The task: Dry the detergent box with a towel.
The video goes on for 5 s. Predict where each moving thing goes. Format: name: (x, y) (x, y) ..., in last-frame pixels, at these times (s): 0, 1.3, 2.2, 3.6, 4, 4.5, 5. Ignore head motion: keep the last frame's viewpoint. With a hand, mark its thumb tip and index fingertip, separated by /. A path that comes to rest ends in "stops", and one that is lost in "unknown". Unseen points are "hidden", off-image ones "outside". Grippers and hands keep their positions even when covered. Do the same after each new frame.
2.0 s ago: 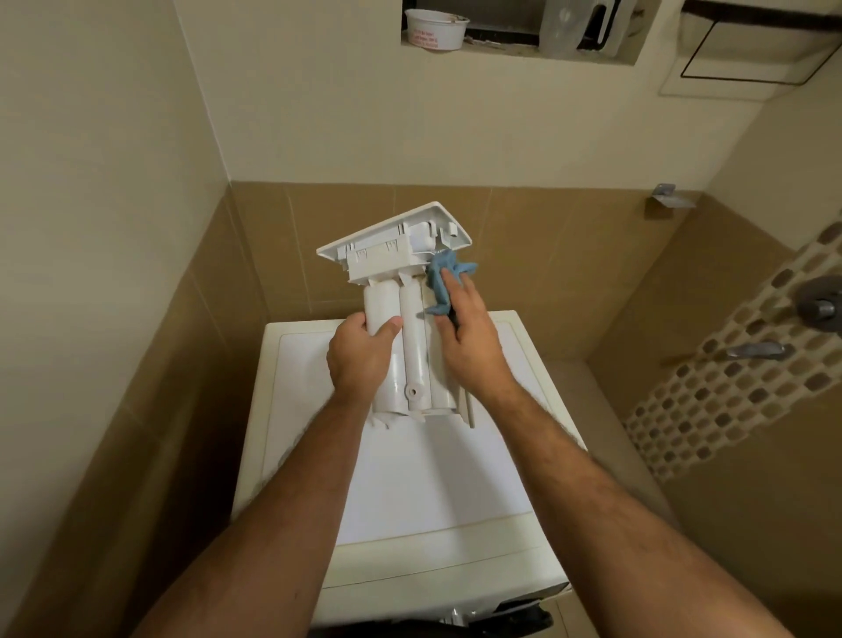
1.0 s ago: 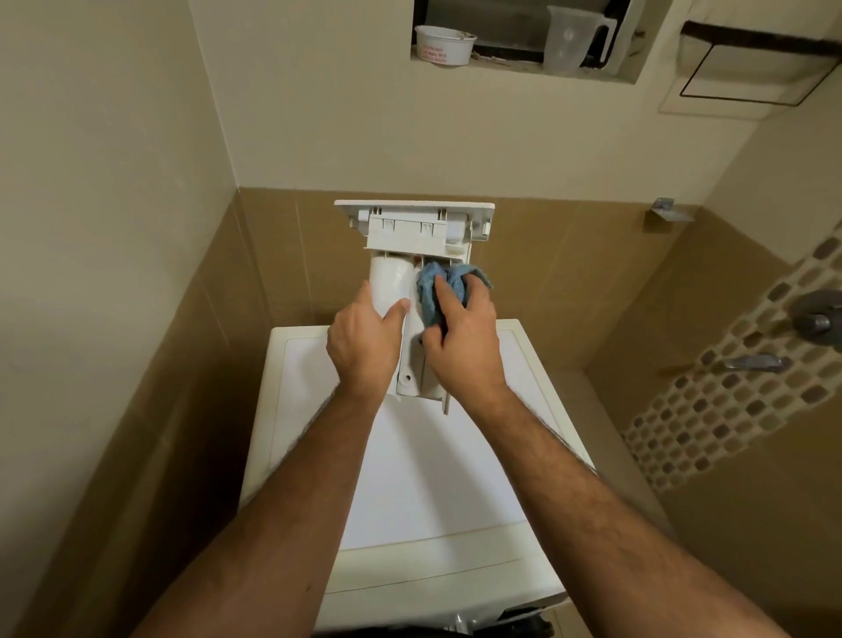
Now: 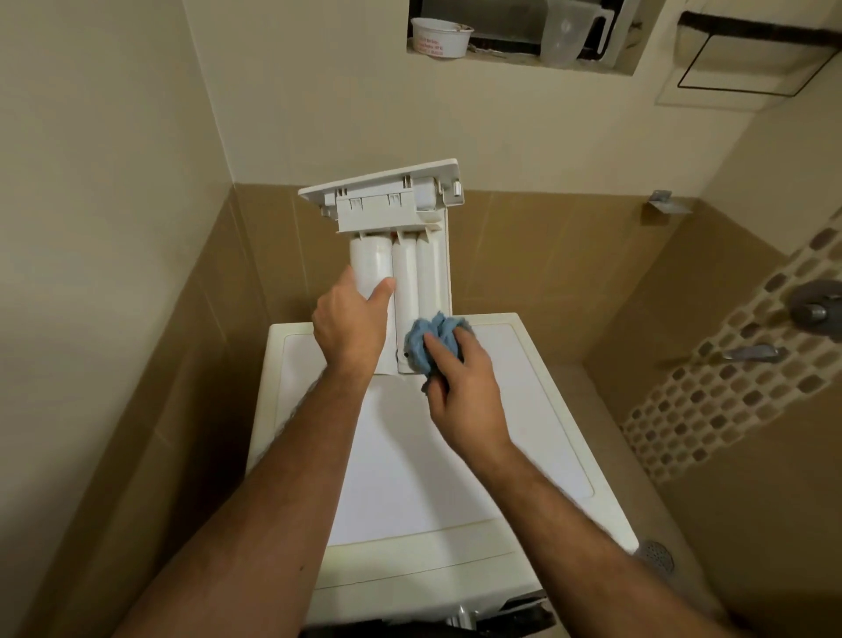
white detergent drawer: (399, 267) (417, 288) (423, 319) (438, 350) (441, 344) (430, 348) (459, 325)
blue towel: (434, 342) (426, 268) (438, 348) (426, 331) (406, 362) (406, 339) (419, 367)
left hand: (391, 274)/(364, 275) (405, 290)/(381, 285) (411, 312)/(394, 323) (417, 322)/(411, 303) (407, 344)/(393, 346) (411, 305)/(392, 320) (418, 332)/(400, 351)
right hand: (438, 376)/(428, 336) (430, 283)/(428, 275) (457, 282)/(432, 304) (467, 322)/(462, 314) (462, 315)/(461, 303) (454, 314)/(447, 299) (495, 291)/(487, 284)

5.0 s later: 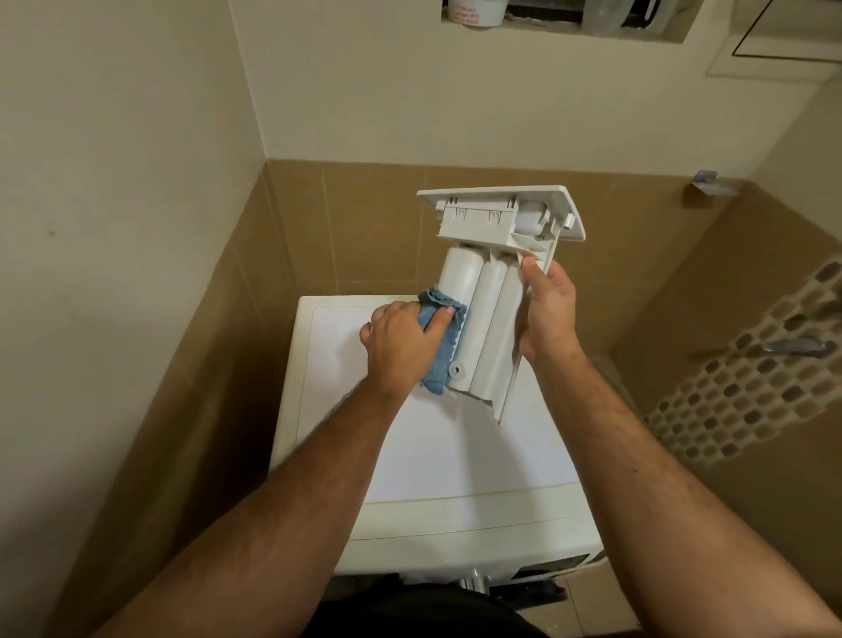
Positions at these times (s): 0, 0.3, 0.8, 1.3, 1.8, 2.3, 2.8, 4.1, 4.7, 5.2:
white detergent drawer: (484, 296) (489, 281) (463, 313) (484, 294) (481, 305) (490, 306) (470, 336) (467, 348) (526, 343) (534, 351)
blue towel: (442, 337) (428, 353) (408, 305) (408, 334) (434, 263) (432, 313) (464, 236) (498, 296) (476, 282) (491, 274)
left hand: (443, 301)/(424, 321) (431, 321)/(425, 339) (404, 264)/(409, 287) (416, 296)/(433, 307) (435, 264)/(430, 258) (432, 325)/(416, 284) (476, 250)/(462, 232) (490, 310)/(498, 292) (477, 266)/(472, 262) (489, 254)/(481, 259)
right hand: (522, 263)/(514, 255) (529, 249)/(523, 241) (509, 284)/(491, 274) (528, 272)/(515, 270) (525, 275)/(514, 275) (534, 277)/(528, 267) (495, 295)/(486, 278) (507, 314)/(491, 307) (573, 314)/(544, 309) (579, 319)/(552, 312)

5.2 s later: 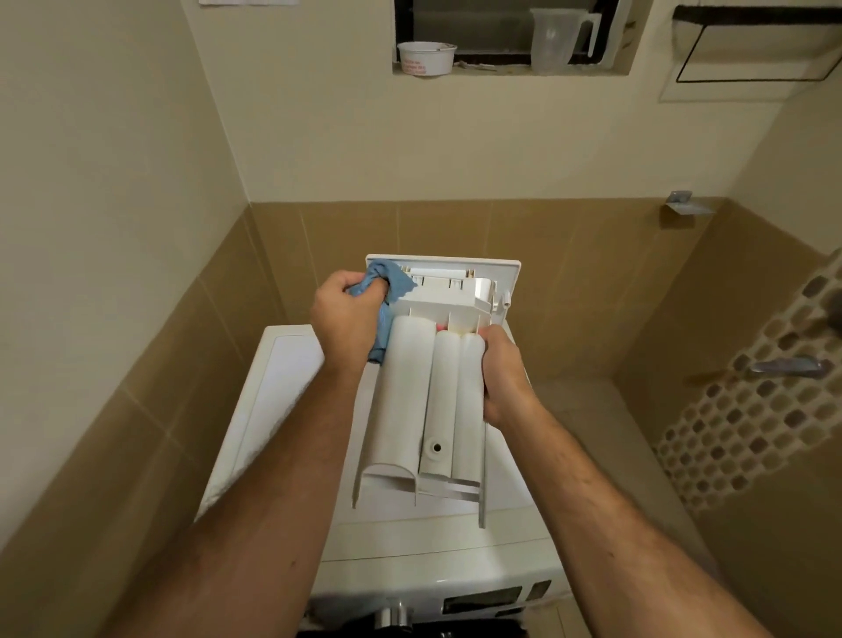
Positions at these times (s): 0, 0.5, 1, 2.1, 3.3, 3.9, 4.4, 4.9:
white detergent drawer: (432, 371) (426, 370) (404, 393) (437, 369) (412, 362) (422, 319) (428, 326) (415, 330)
blue towel: (384, 297) (374, 271) (414, 283) (384, 334) (373, 330) (403, 384) (358, 346) (369, 378)
left hand: (380, 279)/(375, 284) (358, 265)/(362, 271) (398, 276)/(394, 268) (371, 311)/(363, 319) (366, 315)/(368, 324) (398, 363)/(383, 345) (351, 321)/(354, 323) (365, 313)/(397, 347)
right hand: (475, 338)/(448, 332) (467, 332)/(460, 336) (429, 334)/(430, 337) (473, 320)/(454, 331) (453, 299)/(437, 323) (451, 313)/(439, 314) (464, 329)/(449, 320) (448, 322)/(436, 312)

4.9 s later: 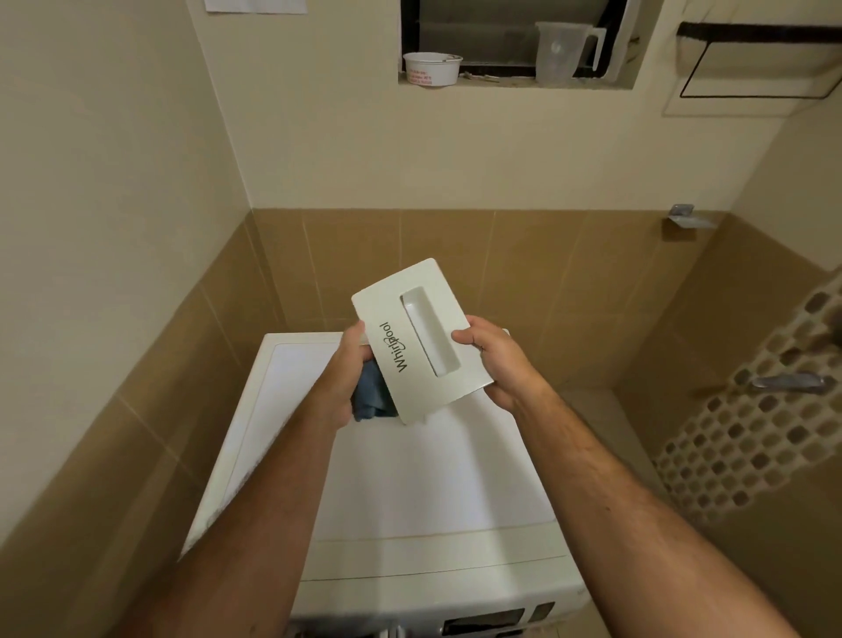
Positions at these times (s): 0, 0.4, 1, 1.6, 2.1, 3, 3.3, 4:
white detergent drawer: (420, 343) (412, 334) (392, 316) (391, 328) (402, 314) (363, 332) (356, 353) (368, 359)
blue towel: (372, 392) (401, 392) (420, 362) (475, 354) (398, 293) (342, 324) (324, 301) (338, 328)
left hand: (369, 325)/(402, 360) (390, 328)/(405, 337) (385, 327)/(391, 329) (375, 324)/(372, 319) (397, 299)/(402, 290) (293, 292)/(371, 315) (327, 311)/(360, 330) (285, 311)/(363, 319)
right hand: (454, 336)/(442, 325) (461, 301)/(455, 306) (412, 361)/(415, 349) (485, 344)/(490, 349) (379, 309)/(402, 292) (344, 346)/(320, 319) (321, 320)/(319, 296) (351, 347)/(331, 328)

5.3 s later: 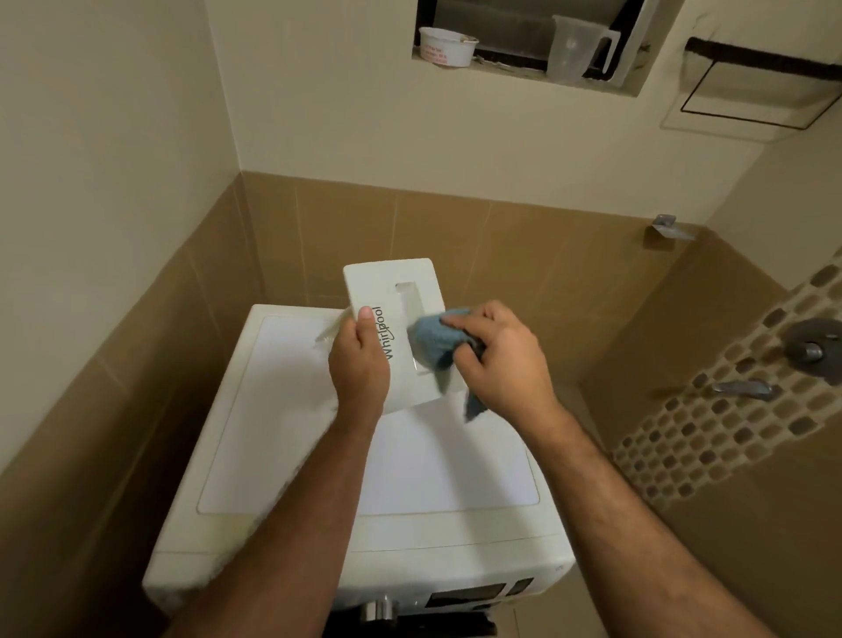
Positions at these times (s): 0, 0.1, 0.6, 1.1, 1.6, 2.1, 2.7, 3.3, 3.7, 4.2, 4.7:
white detergent drawer: (391, 334) (407, 342) (390, 353) (357, 349) (335, 339) (376, 361) (363, 354) (395, 399) (387, 362) (391, 331) (392, 326)
blue towel: (445, 346) (439, 332) (429, 362) (396, 439) (429, 395) (416, 339) (400, 367) (356, 311) (391, 289) (403, 323) (357, 358)
left hand: (360, 309)/(377, 326) (378, 312)/(390, 329) (399, 330)/(385, 343) (361, 330)/(346, 349) (314, 314)/(314, 314) (363, 336)/(359, 349) (346, 322)/(342, 343) (368, 361)/(358, 383) (370, 325)/(357, 360) (371, 293)/(359, 330) (371, 298)/(366, 318)
right hand: (465, 340)/(443, 315) (454, 322)/(438, 297) (428, 349)/(423, 323) (393, 419)/(394, 426) (458, 394)/(441, 358) (428, 350)/(443, 317) (394, 390)/(418, 351) (362, 317)/(360, 290) (407, 305)/(413, 274) (414, 352)/(423, 317) (370, 385)/(352, 361)

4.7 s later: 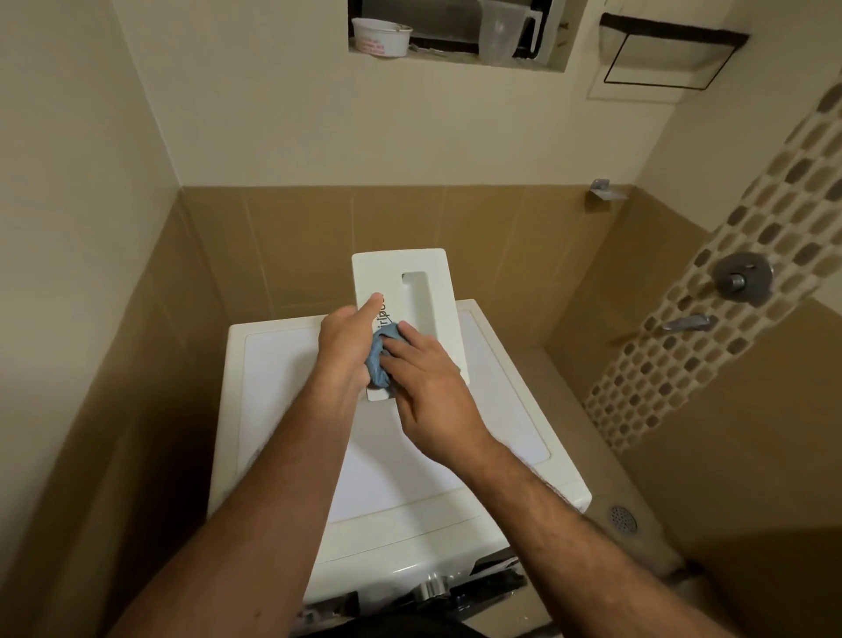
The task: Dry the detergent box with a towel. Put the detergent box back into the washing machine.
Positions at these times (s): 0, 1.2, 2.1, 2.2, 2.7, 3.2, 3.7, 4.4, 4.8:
white detergent drawer: (405, 318) (366, 357) (415, 367) (408, 378) (341, 434) (330, 444) (294, 619) outside outside
blue towel: (382, 355) (487, 372) (473, 439) (471, 453) (453, 440) (391, 554) outside (429, 592) (363, 538)
left hand: (381, 295)/(380, 316) (382, 332)/(356, 348) (403, 412)/(402, 439) (393, 418)/(413, 439) (369, 478)/(354, 497) (335, 539)/(320, 534) outside outside outside
right hand: (400, 378)/(377, 359) (481, 332)/(499, 336) (458, 409)/(468, 422) (450, 425)/(462, 437) (445, 397)/(442, 398) (411, 566)/(358, 521) outside (435, 596)/(416, 538) (377, 541)/(353, 507)

